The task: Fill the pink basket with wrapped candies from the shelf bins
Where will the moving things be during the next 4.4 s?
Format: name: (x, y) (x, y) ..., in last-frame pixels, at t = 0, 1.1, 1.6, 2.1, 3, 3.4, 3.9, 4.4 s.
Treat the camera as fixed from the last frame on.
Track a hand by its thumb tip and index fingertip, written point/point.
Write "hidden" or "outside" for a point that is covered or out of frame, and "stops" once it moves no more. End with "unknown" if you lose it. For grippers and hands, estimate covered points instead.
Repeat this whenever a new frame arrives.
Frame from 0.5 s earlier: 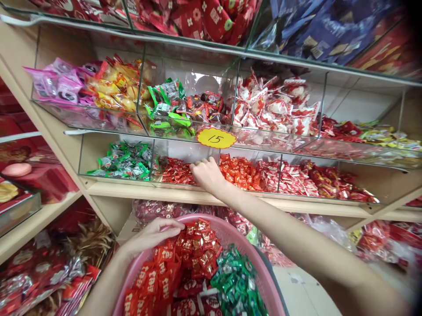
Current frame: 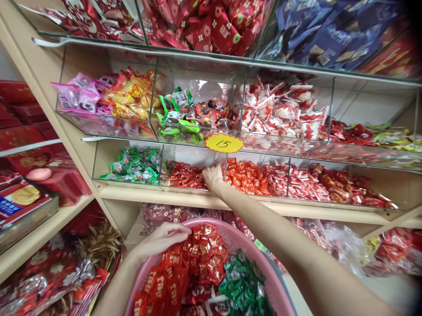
pink plastic basket: (208, 283) (208, 290) stops
handful of red and gold wrapped candies: (208, 179) (191, 223) (194, 235) (190, 237) (211, 215) (206, 230) (207, 220) (206, 229)
left hand: (188, 236)/(193, 234) (181, 220)/(184, 244) (186, 232)/(189, 236) (184, 228)/(187, 232) (187, 230)/(192, 231) stops
right hand: (207, 174)/(207, 178) (198, 229)/(191, 229) (198, 238)/(186, 222) (191, 237)/(192, 234) (211, 216)/(214, 218) (204, 230)/(209, 228) (206, 221)/(207, 216) (205, 228)/(206, 228)

